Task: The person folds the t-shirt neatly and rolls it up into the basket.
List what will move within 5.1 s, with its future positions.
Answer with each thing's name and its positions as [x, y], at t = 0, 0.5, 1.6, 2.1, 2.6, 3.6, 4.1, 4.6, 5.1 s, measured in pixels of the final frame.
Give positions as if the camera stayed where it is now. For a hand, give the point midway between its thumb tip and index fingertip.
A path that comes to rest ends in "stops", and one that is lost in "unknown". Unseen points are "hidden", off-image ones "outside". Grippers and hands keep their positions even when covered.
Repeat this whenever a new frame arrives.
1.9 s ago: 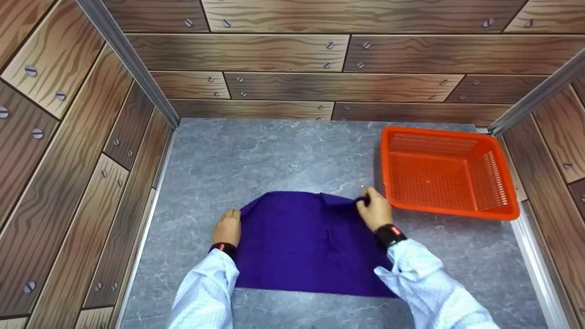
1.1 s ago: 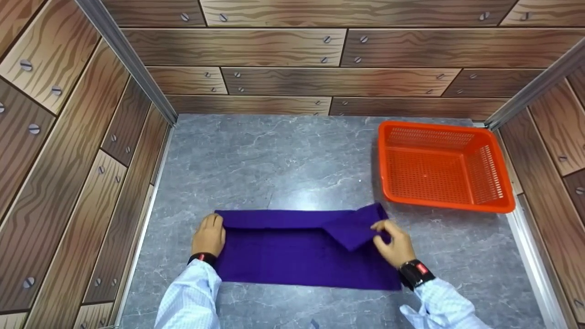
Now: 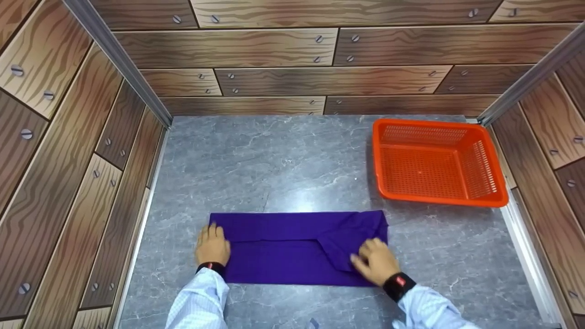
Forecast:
purple t-shirt: [298, 249] [297, 249] [298, 244] [298, 241] [293, 229] [297, 210] [299, 210] [298, 210] [300, 206]
left hand: [235, 234] [258, 227] [289, 238] [290, 237] unknown
right hand: [362, 256] [357, 231] [339, 255] [333, 263] [330, 240] [335, 208] [319, 226] [307, 245] [318, 236]

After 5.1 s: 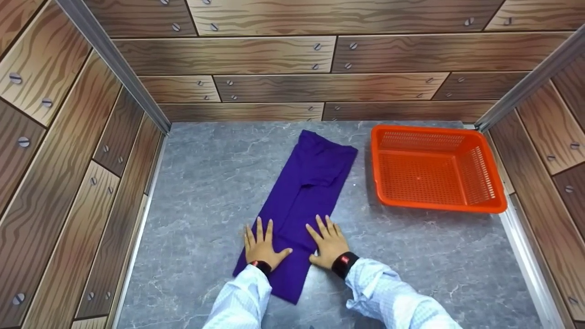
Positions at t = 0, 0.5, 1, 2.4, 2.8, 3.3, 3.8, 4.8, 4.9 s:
purple t-shirt: [299, 212] [310, 209] [314, 207] [315, 200] [315, 200] [315, 201] [314, 207] [315, 201] [314, 196]
right hand: [317, 243] [332, 231] [339, 227] [356, 227] [350, 247] [350, 267] [354, 278] [350, 254] [351, 246]

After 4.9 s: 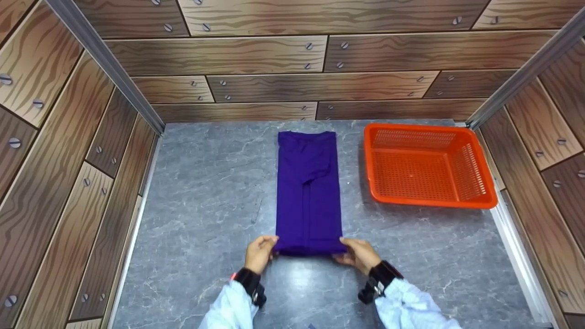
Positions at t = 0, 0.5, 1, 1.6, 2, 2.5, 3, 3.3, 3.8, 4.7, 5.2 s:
purple t-shirt: [308, 195] [307, 188] [309, 187] [308, 191] [310, 203] [310, 206] [310, 206] [310, 206] [310, 207] [310, 208] [311, 212]
left hand: [286, 240] [285, 215] [283, 226] [287, 241] [290, 256] [297, 244] [301, 247] [292, 244] [291, 247] [294, 251] [287, 252]
right hand: [346, 244] [345, 220] [350, 225] [352, 243] [358, 255] [346, 240] [339, 244] [354, 238] [353, 240] [349, 251] [353, 249]

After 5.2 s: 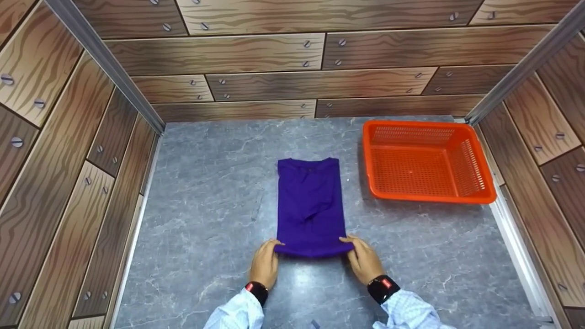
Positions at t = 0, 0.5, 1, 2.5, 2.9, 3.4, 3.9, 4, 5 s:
purple t-shirt: [311, 208] [311, 214] [310, 220] [313, 232] [313, 232] [313, 232] [313, 232] [313, 232] [313, 237]
left hand: [288, 249] [288, 235] [288, 234] [291, 238] [295, 235] [316, 246] [304, 240] [293, 238] [292, 247]
right hand: [353, 245] [355, 236] [350, 238] [352, 248] [353, 237] [332, 244] [346, 238] [356, 237] [352, 247]

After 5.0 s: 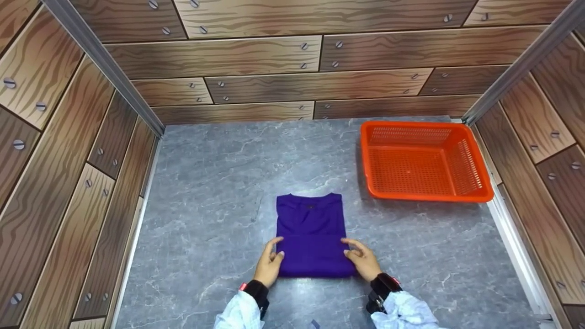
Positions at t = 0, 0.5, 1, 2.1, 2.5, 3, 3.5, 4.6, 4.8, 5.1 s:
left hand: [292, 247] [290, 249] [290, 244] [286, 225] stops
right hand: [351, 247] [353, 246] [353, 245] [348, 225] stops

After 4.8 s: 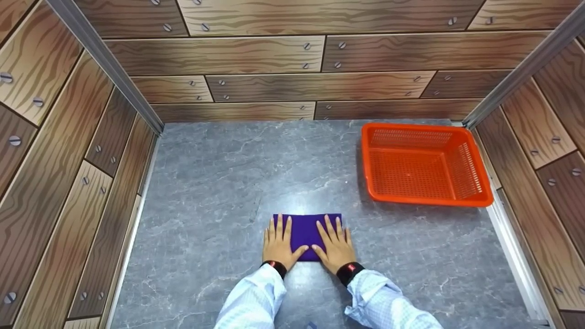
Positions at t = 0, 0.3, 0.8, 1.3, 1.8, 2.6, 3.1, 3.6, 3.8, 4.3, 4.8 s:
purple t-shirt: [308, 238] [308, 238] [308, 238] [309, 240] [308, 239] [315, 214] [329, 196] [350, 187] [358, 185] [378, 180] [390, 176]
left hand: [307, 235] [305, 235] [295, 230] [284, 238] [286, 238] [292, 212] [304, 195] [323, 188] [331, 185] [349, 182] [362, 179]
right hand: [324, 237] [328, 237] [339, 228] [348, 237] [345, 236] [355, 214] [371, 196] [392, 189] [401, 187] [420, 182] [435, 178]

